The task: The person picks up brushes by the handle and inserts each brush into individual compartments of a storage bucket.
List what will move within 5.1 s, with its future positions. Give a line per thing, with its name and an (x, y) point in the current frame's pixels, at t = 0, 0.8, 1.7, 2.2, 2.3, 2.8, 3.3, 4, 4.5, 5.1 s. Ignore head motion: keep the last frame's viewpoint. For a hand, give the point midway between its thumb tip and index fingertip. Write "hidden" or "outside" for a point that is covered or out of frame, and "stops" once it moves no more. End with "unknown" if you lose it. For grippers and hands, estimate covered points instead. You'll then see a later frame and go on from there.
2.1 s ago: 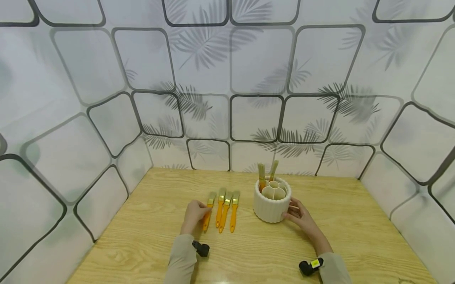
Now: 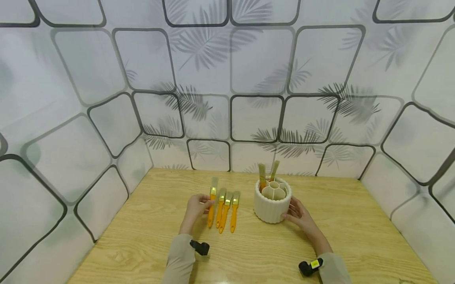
orange-handled paintbrush: (212, 203) (213, 198) (214, 195) (214, 195) (214, 195) (215, 195) (216, 195) (217, 195) (221, 195) (223, 193)
left hand: (212, 200) (213, 197) (214, 195) (214, 195) (215, 195) (216, 195) (216, 196) (217, 196) (221, 195) (223, 194)

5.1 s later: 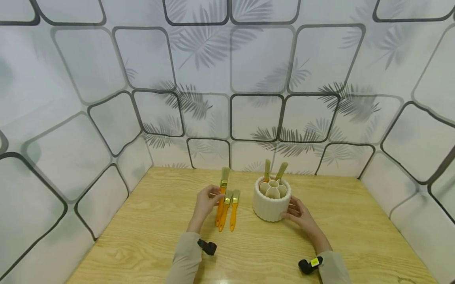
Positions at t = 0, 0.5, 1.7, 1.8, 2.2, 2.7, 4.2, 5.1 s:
orange-handled paintbrush: (223, 192) (227, 189) (235, 183) (236, 182) (238, 182) (242, 180) (252, 174) (256, 169)
left hand: (223, 193) (227, 190) (235, 185) (236, 184) (238, 183) (241, 182) (252, 176) (256, 171)

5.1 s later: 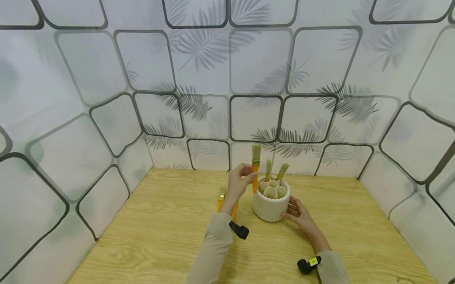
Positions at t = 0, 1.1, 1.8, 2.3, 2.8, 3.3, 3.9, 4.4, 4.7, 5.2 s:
orange-handled paintbrush: (255, 169) (261, 168) (263, 171) (263, 173) (263, 174) (263, 175) (260, 184) stops
left hand: (255, 171) (260, 170) (264, 173) (262, 175) (263, 175) (263, 176) (259, 179) (256, 180) (254, 182) (250, 184)

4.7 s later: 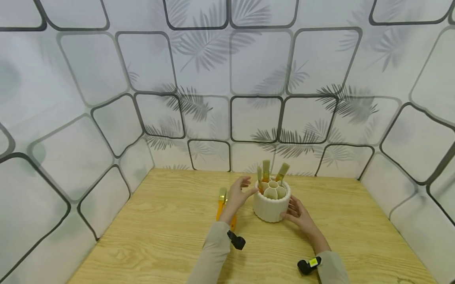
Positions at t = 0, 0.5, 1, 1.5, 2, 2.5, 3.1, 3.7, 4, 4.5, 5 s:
left hand: (254, 182) (250, 184) (247, 186) (245, 186) (242, 188) (239, 189) (235, 190) (230, 193) (229, 194) (226, 198) (226, 199)

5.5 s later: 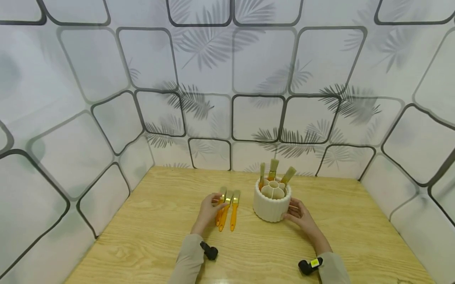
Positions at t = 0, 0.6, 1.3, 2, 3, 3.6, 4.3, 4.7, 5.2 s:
orange-handled paintbrush: (220, 208) (220, 207) (218, 205) (218, 204) (217, 205) (217, 206) (216, 206) (216, 203) (219, 199)
left hand: (224, 199) (222, 201) (221, 204) (221, 205) (220, 208) (218, 208) (218, 207) (217, 205) (219, 201)

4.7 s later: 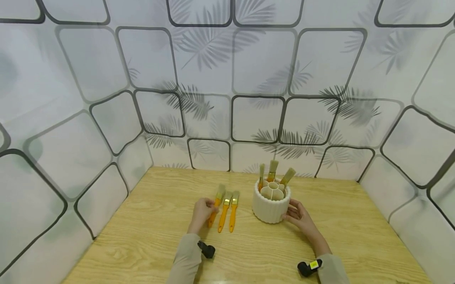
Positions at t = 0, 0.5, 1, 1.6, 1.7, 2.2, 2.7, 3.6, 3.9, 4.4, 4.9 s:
orange-handled paintbrush: (216, 205) (218, 201) (221, 197) (223, 195) (223, 194) (224, 193) stops
left hand: (216, 206) (218, 202) (220, 199) (222, 197) (222, 197) (223, 196) stops

